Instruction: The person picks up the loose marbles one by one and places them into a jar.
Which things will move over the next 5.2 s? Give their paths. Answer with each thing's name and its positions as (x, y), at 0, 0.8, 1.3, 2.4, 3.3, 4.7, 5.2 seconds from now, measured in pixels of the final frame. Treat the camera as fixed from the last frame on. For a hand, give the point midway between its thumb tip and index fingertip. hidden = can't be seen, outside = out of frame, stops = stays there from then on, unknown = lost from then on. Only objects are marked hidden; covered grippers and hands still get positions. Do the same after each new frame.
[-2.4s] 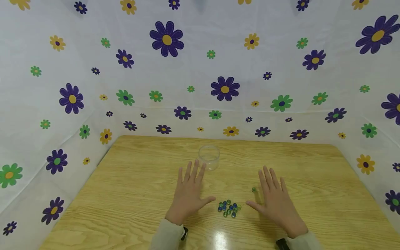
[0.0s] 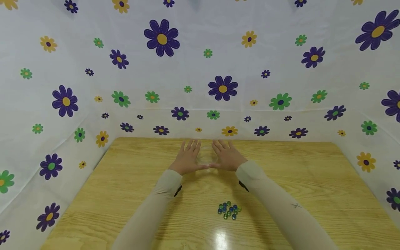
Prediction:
clear round jar: (207, 158) (199, 176) (197, 188) (197, 193) stops
left hand: (198, 152) (191, 169) (188, 179) (189, 183) stops
right hand: (203, 153) (198, 169) (196, 179) (195, 186) (195, 186) (224, 167) (240, 170)

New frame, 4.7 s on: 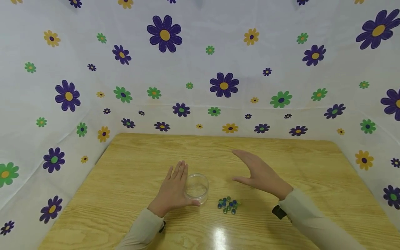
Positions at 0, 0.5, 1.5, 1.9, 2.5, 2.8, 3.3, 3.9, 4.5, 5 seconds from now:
green glass marble: (253, 185) (253, 185) (253, 185) (253, 185) (253, 184) (254, 185) (254, 184) (253, 184) (256, 180) (259, 174)
right hand: (224, 163) (240, 166) (246, 179) (246, 180) (246, 182) (245, 182) (244, 182) (244, 182) (246, 179) (248, 173)

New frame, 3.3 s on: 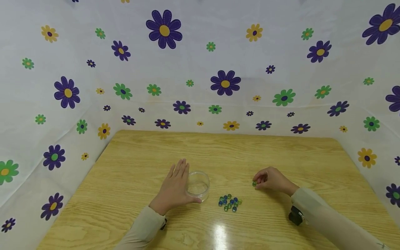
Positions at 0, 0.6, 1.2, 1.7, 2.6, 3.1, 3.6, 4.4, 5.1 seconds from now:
green glass marble: (254, 183) (254, 183) (257, 179) (260, 173) (248, 165) (231, 165) (215, 168) (207, 176) (207, 177)
right hand: (245, 181) (244, 181) (247, 178) (249, 172) (238, 163) (222, 163) (207, 167) (200, 174) (200, 175)

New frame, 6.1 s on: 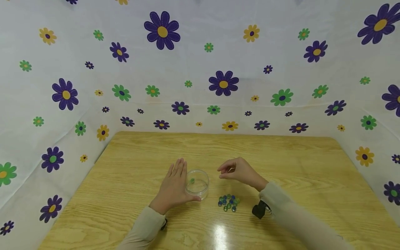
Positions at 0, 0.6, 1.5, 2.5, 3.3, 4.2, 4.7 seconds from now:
blue glass marble: hidden (232, 193) (228, 180) (228, 179) (231, 178) (235, 176) (229, 175)
right hand: (212, 171) (229, 173) (220, 176) (220, 177) (223, 176) (227, 175) (220, 173)

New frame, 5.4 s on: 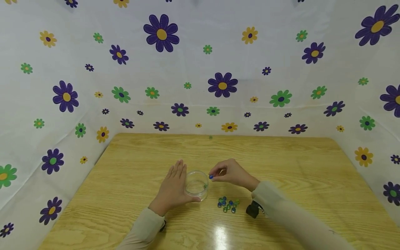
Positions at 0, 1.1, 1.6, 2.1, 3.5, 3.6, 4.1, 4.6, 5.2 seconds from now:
blue glass marble: (211, 177) (204, 178) hidden hidden (205, 184) stops
right hand: (204, 174) (197, 176) (198, 175) (208, 173) (235, 191) (234, 193) (232, 197) stops

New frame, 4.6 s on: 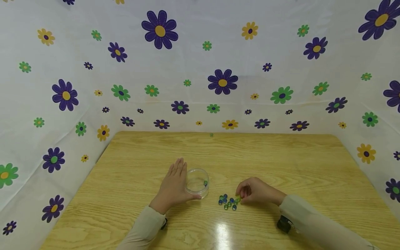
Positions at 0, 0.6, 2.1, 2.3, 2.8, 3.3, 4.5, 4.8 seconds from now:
yellow glass marble: (239, 198) (238, 198) (243, 192) (244, 187) (241, 176) (231, 168) (205, 169) (203, 171)
right hand: (230, 195) (230, 196) (234, 189) (235, 185) (232, 174) (223, 166) (199, 168) (197, 170)

